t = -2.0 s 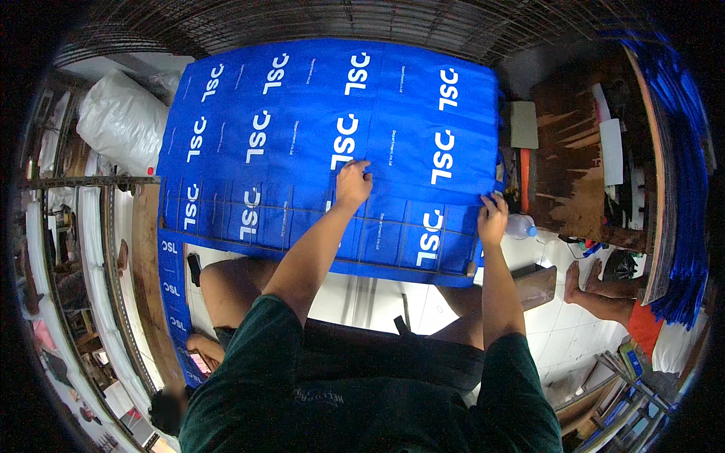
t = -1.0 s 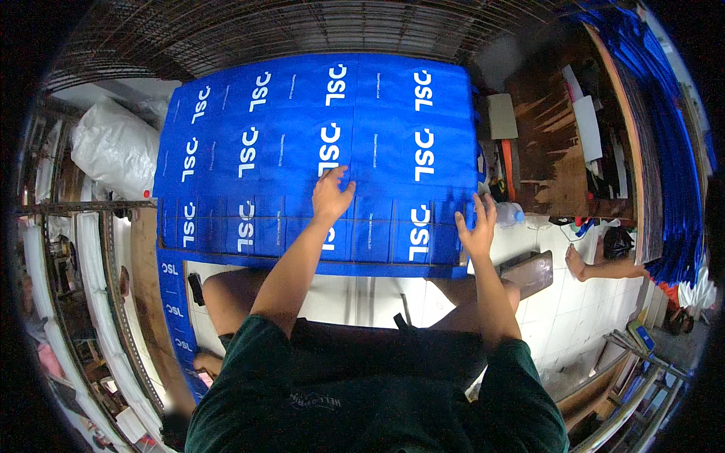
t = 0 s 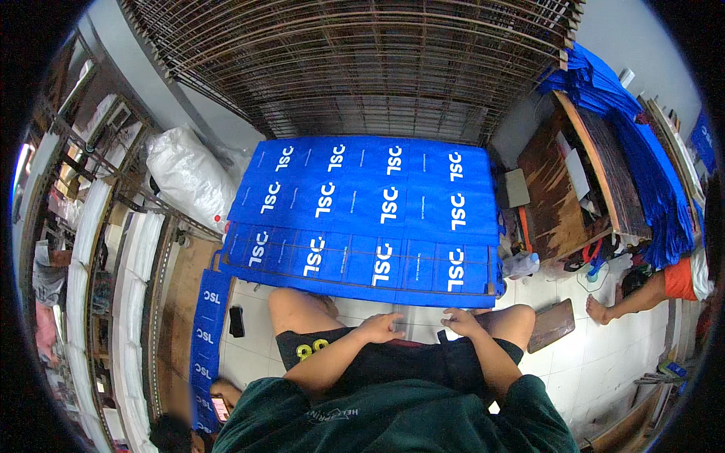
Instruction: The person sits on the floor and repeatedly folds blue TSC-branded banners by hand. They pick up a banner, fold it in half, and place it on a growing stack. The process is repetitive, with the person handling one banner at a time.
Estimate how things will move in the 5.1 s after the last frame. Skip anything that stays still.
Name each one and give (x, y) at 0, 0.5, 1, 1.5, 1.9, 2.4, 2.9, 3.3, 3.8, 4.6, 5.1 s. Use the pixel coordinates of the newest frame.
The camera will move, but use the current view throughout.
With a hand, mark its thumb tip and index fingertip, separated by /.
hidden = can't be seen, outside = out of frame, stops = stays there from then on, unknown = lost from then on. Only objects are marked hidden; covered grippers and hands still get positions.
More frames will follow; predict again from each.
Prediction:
left hand: (404, 336)/(401, 316) (410, 330)/(409, 315) outside/(444, 434) outside (454, 377)/(467, 342) (413, 351)/(407, 337) (417, 349)/(418, 335) (417, 347)/(416, 338) (416, 348)/(417, 338) (416, 347)/(415, 331) (415, 344)/(413, 327)

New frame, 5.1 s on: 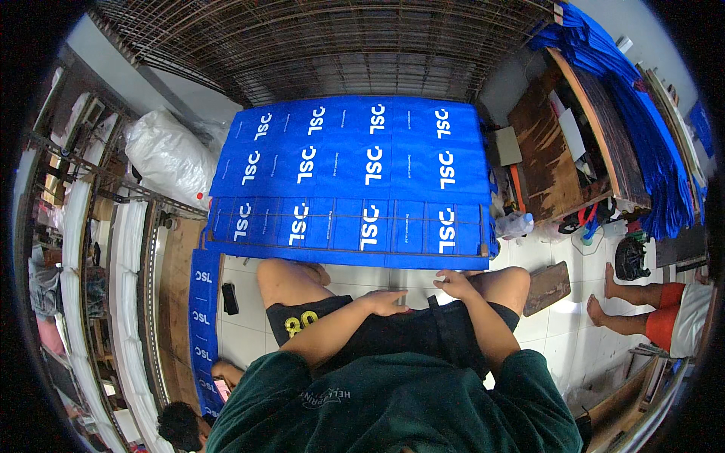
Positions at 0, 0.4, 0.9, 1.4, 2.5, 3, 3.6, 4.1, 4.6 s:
left hand: (408, 310)/(405, 292) (400, 312)/(398, 308) (391, 319)/(398, 307) (389, 316)/(400, 308) (395, 316)/(400, 305) (396, 316)/(403, 303) (396, 317)/(402, 301) stops
right hand: (434, 284)/(438, 275) (433, 284)/(437, 275) (432, 283)/(436, 274) (432, 283)/(436, 275) (433, 283)/(437, 273) (421, 293)/(422, 279) (420, 291)/(421, 279) (433, 287)/(438, 277) (433, 282)/(437, 272)

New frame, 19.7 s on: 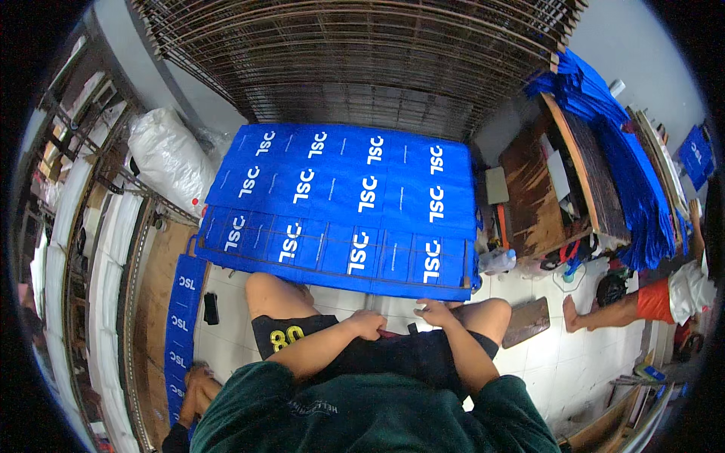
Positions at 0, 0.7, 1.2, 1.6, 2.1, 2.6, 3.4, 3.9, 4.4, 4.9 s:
right hand: (414, 312)/(418, 302) (414, 312)/(417, 303) (414, 311)/(418, 301) (412, 312)/(416, 303) (408, 311)/(413, 302) (407, 311)/(412, 302) (557, 393)/(567, 334) unknown

